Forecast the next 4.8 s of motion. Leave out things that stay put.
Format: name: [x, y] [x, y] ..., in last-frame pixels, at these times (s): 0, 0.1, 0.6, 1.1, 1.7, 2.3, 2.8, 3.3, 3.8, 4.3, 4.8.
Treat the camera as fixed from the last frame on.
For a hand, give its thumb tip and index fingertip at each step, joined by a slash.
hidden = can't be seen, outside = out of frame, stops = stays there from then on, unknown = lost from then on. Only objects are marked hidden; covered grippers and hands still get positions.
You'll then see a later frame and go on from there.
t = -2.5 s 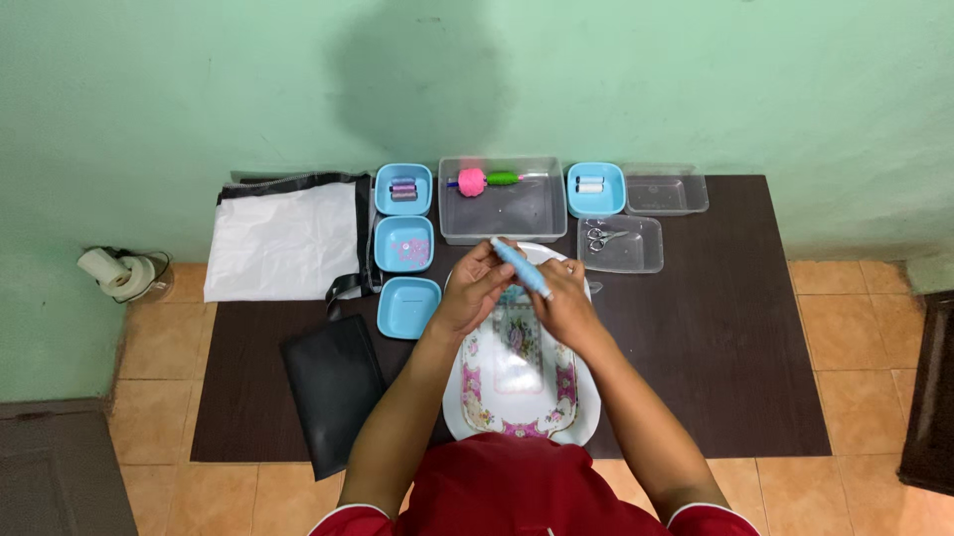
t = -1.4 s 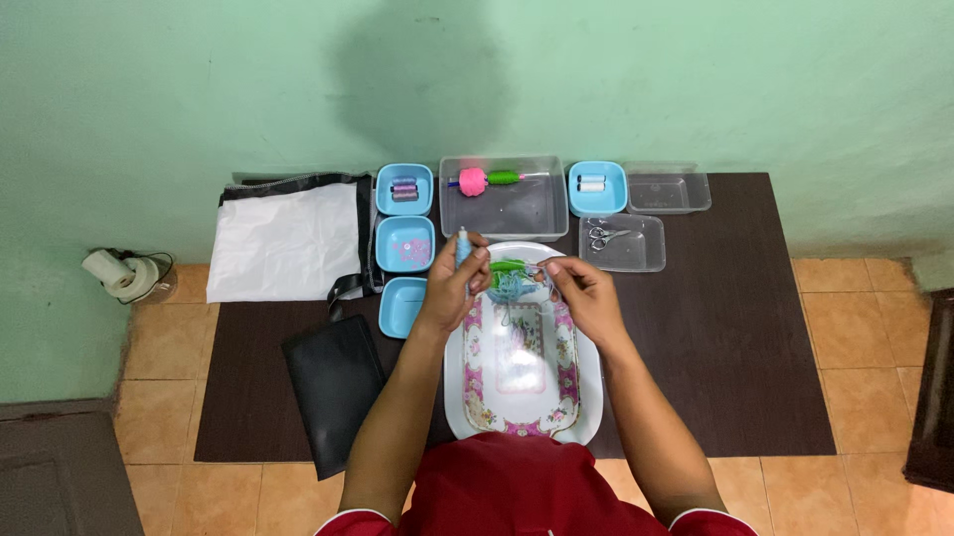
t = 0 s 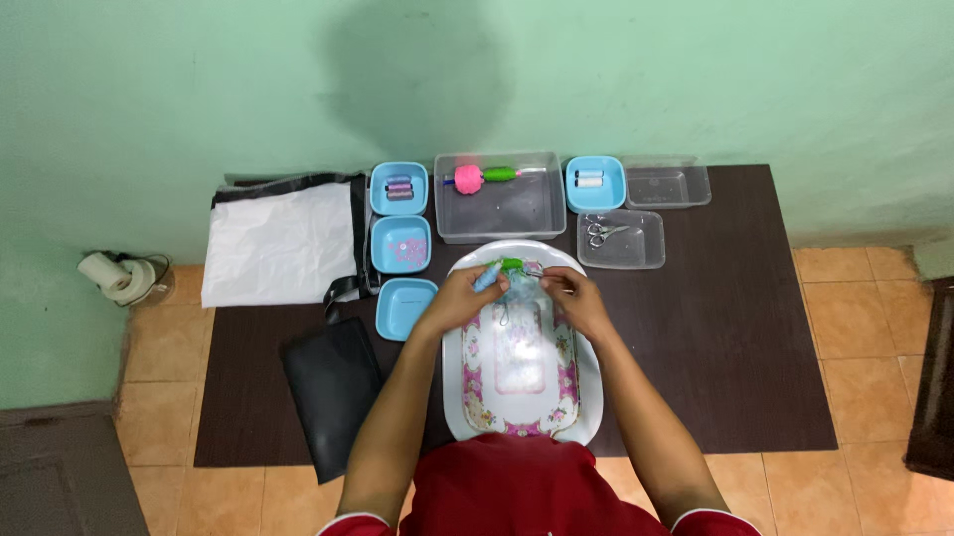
pen wrapped in light blue yarn: [487, 277] [485, 273] [487, 251] [566, 227] [569, 227] [577, 243] [545, 238] [489, 253] [489, 274] [497, 258] [499, 264]
small metal scissors: [602, 231] [602, 231] [602, 231] [599, 228] [600, 236] [601, 244] [597, 252] [514, 279] [535, 274] [532, 306] [522, 296]
left hand: [508, 284]/[506, 286] [505, 282]/[505, 284] [504, 252]/[507, 255] [582, 231]/[579, 229] [587, 231]/[583, 225] [579, 254]/[579, 236] [554, 246]/[552, 236] [509, 260]/[514, 253] [501, 288]/[496, 282] [513, 262]/[509, 253] [517, 269]/[511, 268]
right hand: [544, 286]/[542, 277] [565, 267]/[563, 262] [590, 234]/[591, 232] [593, 235]/[594, 230] [591, 245]/[607, 243] [594, 240]/[596, 247] [599, 255]/[597, 252] [511, 290]/[517, 275] [523, 284]/[530, 268] [521, 315]/[524, 301] [530, 304]/[501, 302]

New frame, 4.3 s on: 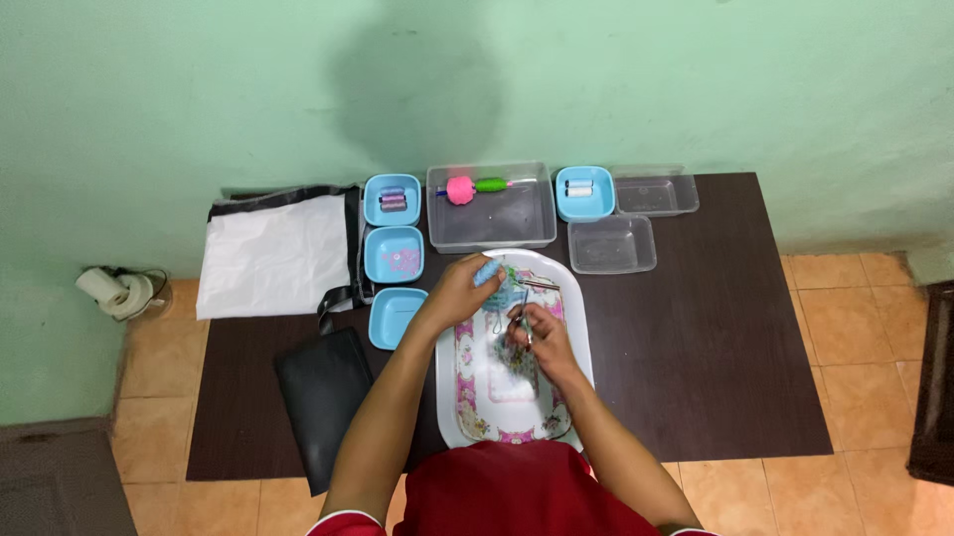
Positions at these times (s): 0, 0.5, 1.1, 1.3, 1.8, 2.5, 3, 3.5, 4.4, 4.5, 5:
pen wrapped in light blue yarn: [487, 272] [489, 279] [481, 276] [471, 269] [477, 265] [502, 279] [507, 252] [504, 217] [503, 217] [502, 207] [492, 189]
small metal scissors: [525, 319] [512, 310] [510, 321] [556, 297] [596, 260] [597, 248] stops
light blue yarn scrap: hidden hidden hidden hidden [509, 305] [509, 305] [509, 305] [509, 305] [509, 305] [509, 305] [507, 274]
left hand: [503, 276]/[500, 267] [508, 283]/[502, 282] [501, 282]/[498, 282] [492, 273]/[494, 274] [482, 257]/[500, 266] [498, 270]/[505, 257] [496, 256]/[495, 240] [490, 224]/[486, 208] [492, 211]/[488, 209] [490, 206]/[491, 202] [503, 289]/[495, 280]
right hand: [514, 328]/[517, 313] [521, 318]/[493, 315] [508, 322]/[499, 315] [557, 306]/[556, 294] [607, 257]/[610, 248] [516, 272]/[510, 259] [513, 263]/[508, 258] [518, 221]/[517, 212] [512, 218]/[512, 205] [513, 207]/[512, 194] [511, 285]/[513, 267]

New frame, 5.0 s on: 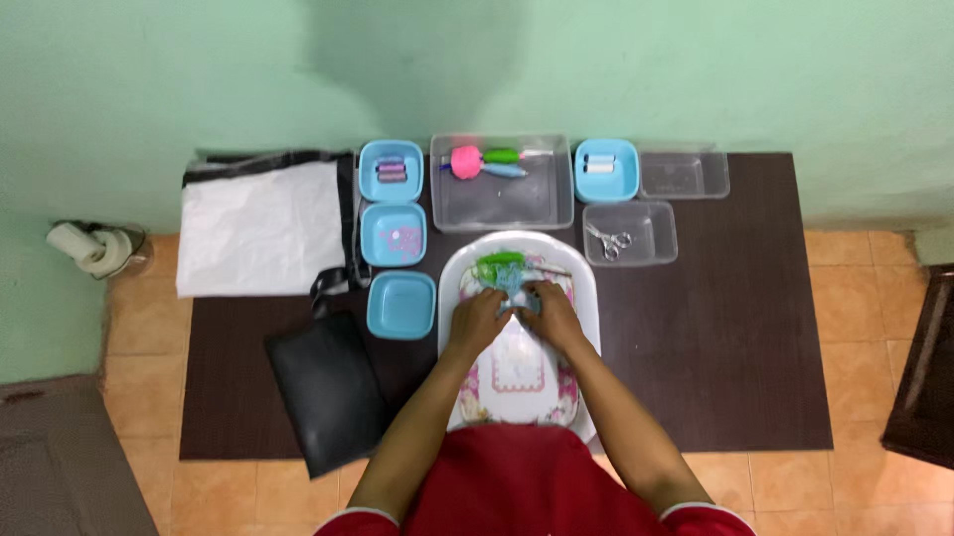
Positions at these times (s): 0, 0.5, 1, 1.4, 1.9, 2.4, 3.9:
light blue yarn scrap: [519, 299] [528, 312] [542, 346] [554, 348] [552, 346] [593, 280] [602, 262]
tangle of blue and green yarn: [505, 277] [505, 277] [505, 277] [505, 277] [505, 277] [505, 277] [505, 314]
left hand: [512, 311]/[504, 299] [519, 334]/[518, 298] [535, 339]/[537, 329] [542, 360]/[536, 334] [544, 342]/[546, 332] [583, 274]/[595, 261] [484, 336]/[482, 325]
right hand: [522, 306]/[525, 285] [542, 318]/[537, 303] [551, 340]/[547, 329] [558, 344]/[564, 338] [545, 356]/[551, 338] [603, 280]/[601, 272] [532, 347]/[526, 332]

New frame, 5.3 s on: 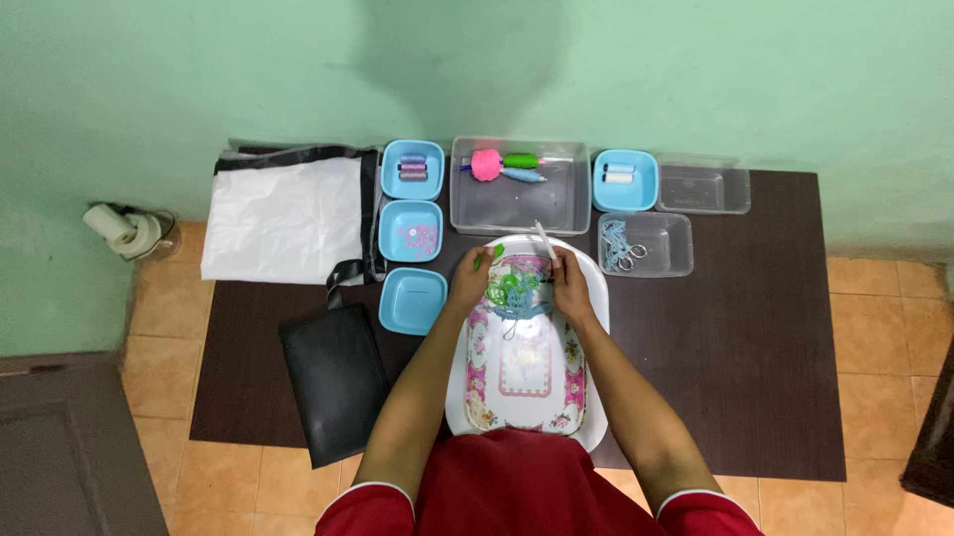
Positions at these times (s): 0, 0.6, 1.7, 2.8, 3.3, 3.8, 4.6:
green yarn skein: [490, 256] [518, 275] [522, 277] [505, 258] [518, 258] [521, 274] [538, 270]
white pen: [547, 246] [574, 264] [565, 276] [594, 278] [585, 277] [585, 282] [611, 268]
left hand: [495, 239]/[498, 241] [499, 261]/[505, 271] [524, 282]/[523, 266] [505, 263]/[505, 233] [536, 283]/[536, 264] [542, 294]/[538, 275] [542, 290]/[542, 275]
right hand: [553, 261]/[550, 255] [537, 266]/[555, 284] [527, 281]/[557, 294] [543, 281]/[566, 293] [545, 276]/[575, 294] [538, 280]/[569, 293] [563, 263]/[585, 280]

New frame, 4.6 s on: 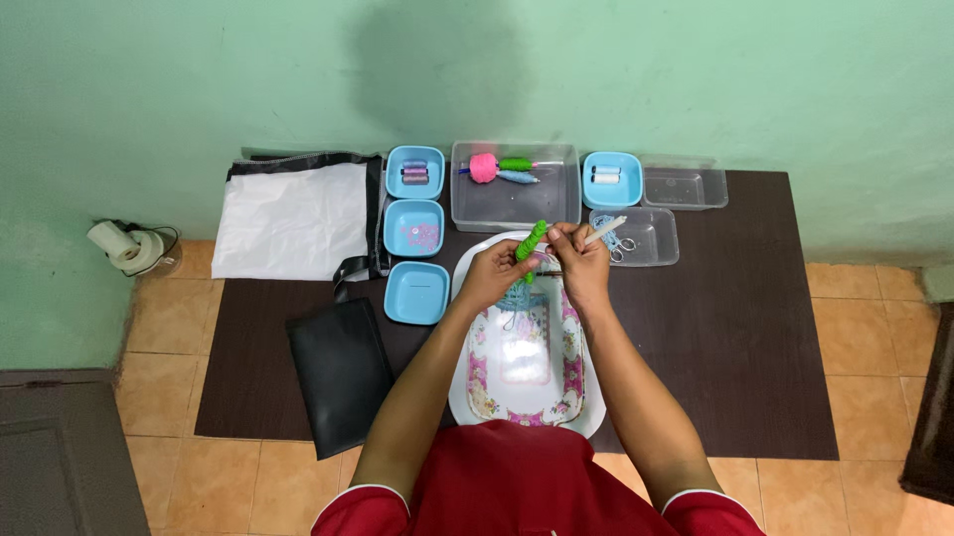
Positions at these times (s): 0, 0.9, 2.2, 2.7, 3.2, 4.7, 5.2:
green yarn skein: [531, 243] [522, 245] [539, 315] [539, 315] hidden [541, 303] [541, 304]
white pen: [596, 235] [585, 233] [544, 283] [556, 272] [565, 272] [550, 270] [550, 265]
tangle of blue and green yarn: [520, 296] [520, 296] [513, 269] [518, 245] [524, 251] stops
left hand: [535, 263]/[535, 250] [519, 248]/[522, 239] [507, 297]/[516, 289] [504, 271]/[507, 260] [527, 277]/[531, 271] [523, 278]/[531, 271] [529, 274]/[527, 259]
right hand: [553, 234]/[574, 248] [540, 234]/[564, 246] [533, 292]/[538, 295] [536, 282]/[549, 285] [537, 281]/[560, 290] [538, 281]/[534, 268] [548, 268]/[541, 265]

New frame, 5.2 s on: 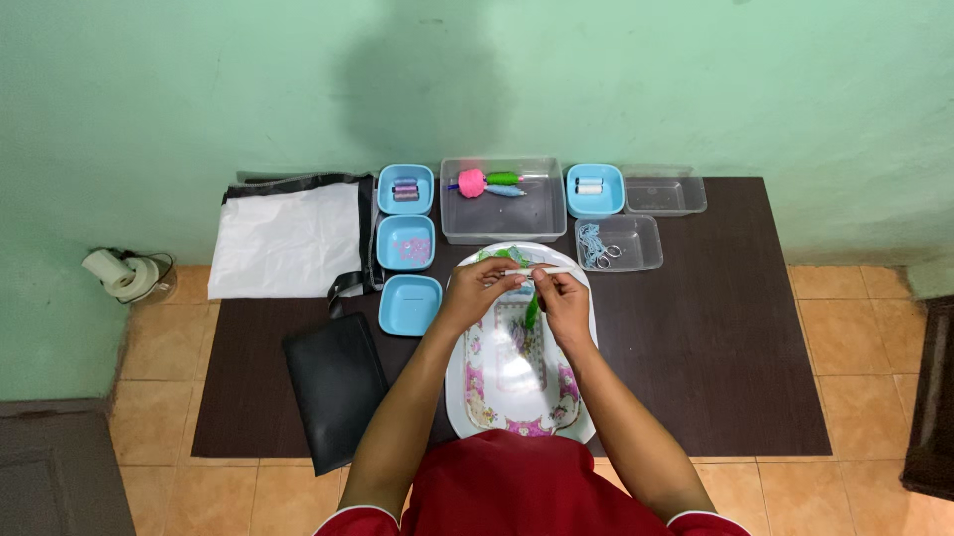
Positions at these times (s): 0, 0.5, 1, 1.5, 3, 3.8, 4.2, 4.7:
green yarn skein: [532, 310] [527, 311] [517, 305] [526, 304] [513, 300] [515, 326] [531, 349] [522, 346]
white pen: [540, 271] [519, 266] [530, 265] [514, 277] [519, 268] [504, 254] [498, 261] [498, 258]
left hand: [519, 280]/[516, 267] [505, 268]/[508, 255] [502, 270]/[506, 257] [492, 272]/[496, 265] [495, 268]/[496, 255] [484, 257]/[480, 245] [477, 256]/[477, 239] [478, 252]/[473, 234]
right hand: [537, 275]/[531, 272] [522, 282]/[521, 273] [521, 285]/[513, 275] [534, 277]/[534, 269] [515, 289]/[506, 288] [510, 286]/[503, 278] [540, 264]/[538, 257] [514, 286]/[512, 279]

